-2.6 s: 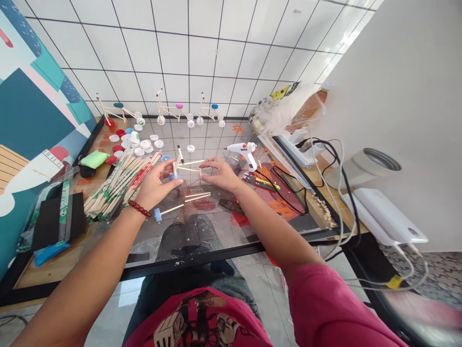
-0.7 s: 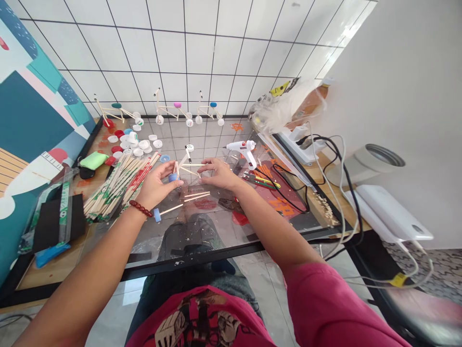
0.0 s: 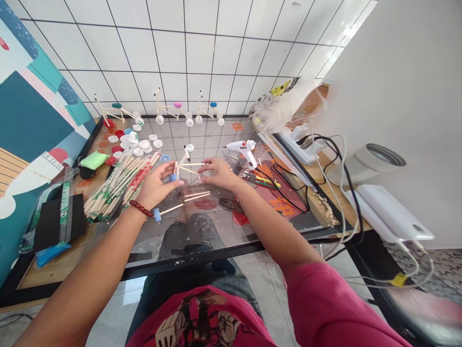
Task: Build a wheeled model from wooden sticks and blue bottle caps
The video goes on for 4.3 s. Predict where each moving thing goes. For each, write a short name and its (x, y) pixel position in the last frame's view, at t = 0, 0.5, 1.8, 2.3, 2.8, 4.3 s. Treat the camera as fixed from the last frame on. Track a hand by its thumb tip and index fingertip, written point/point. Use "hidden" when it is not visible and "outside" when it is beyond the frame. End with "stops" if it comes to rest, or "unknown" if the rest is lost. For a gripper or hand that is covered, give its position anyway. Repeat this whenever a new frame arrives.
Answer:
right hand: (198, 182)/(197, 174) (198, 182)/(197, 173) (200, 180)/(197, 172) (199, 181)/(197, 171) (220, 178)/(216, 168) (200, 179)/(196, 173)

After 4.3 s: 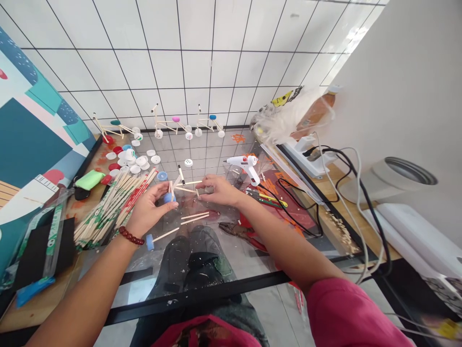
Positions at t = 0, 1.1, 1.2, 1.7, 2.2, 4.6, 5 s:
left hand: (179, 203)/(172, 184) (181, 205)/(173, 184) (181, 205)/(173, 185) (181, 205)/(173, 182) (181, 205)/(174, 183) (138, 188)/(132, 178) (137, 191)/(132, 180)

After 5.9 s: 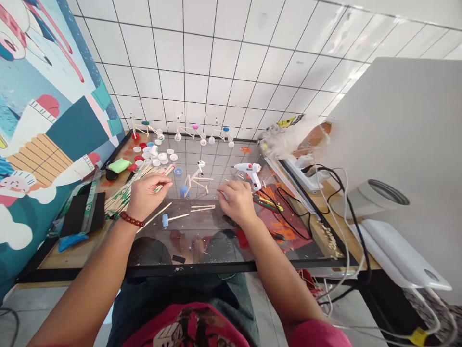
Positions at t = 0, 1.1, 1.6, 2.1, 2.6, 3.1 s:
plain wooden stick: (154, 217) (153, 217) (154, 217) (154, 212) (175, 205) (186, 197)
left hand: (170, 183)/(171, 182) (164, 211)/(157, 212) (163, 212)/(160, 214) (164, 206)/(159, 208) (176, 200)/(177, 181) (184, 191)/(180, 185)
right hand: (221, 190)/(219, 191) (234, 181)/(232, 181) (231, 182)/(230, 183) (225, 185)/(224, 186) (183, 229)/(180, 224) (192, 212)/(190, 214)

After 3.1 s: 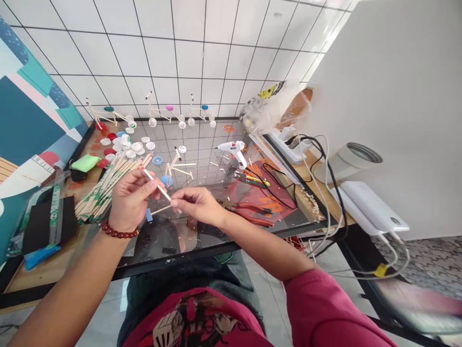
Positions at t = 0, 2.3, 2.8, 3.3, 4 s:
plain wooden stick: (160, 189) hidden (149, 173) (142, 187) (144, 191)

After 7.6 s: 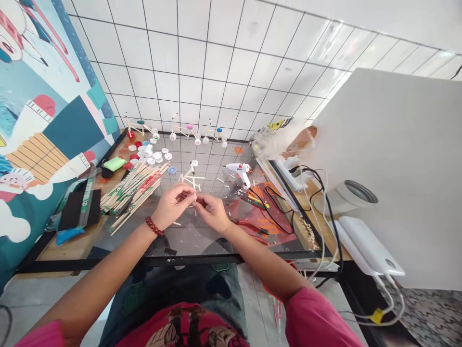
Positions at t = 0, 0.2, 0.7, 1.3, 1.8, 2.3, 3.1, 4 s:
plain wooden stick: (195, 201) (192, 197) (188, 196) (158, 184) (136, 180) (150, 204) (157, 207) (163, 211)
left hand: (196, 197)/(195, 195) (194, 196)/(191, 193) (191, 197)/(190, 197) (159, 178)/(157, 175) (135, 170)/(136, 175) (162, 219)/(166, 202) (166, 214)/(171, 213) (172, 222)/(173, 211)
right hand: (192, 204)/(191, 202) (191, 207)/(189, 205) (188, 214)/(186, 210) (197, 211)/(196, 211) (174, 231)/(177, 222) (182, 215)/(180, 218) (184, 214)/(182, 218) (184, 216)/(183, 217)

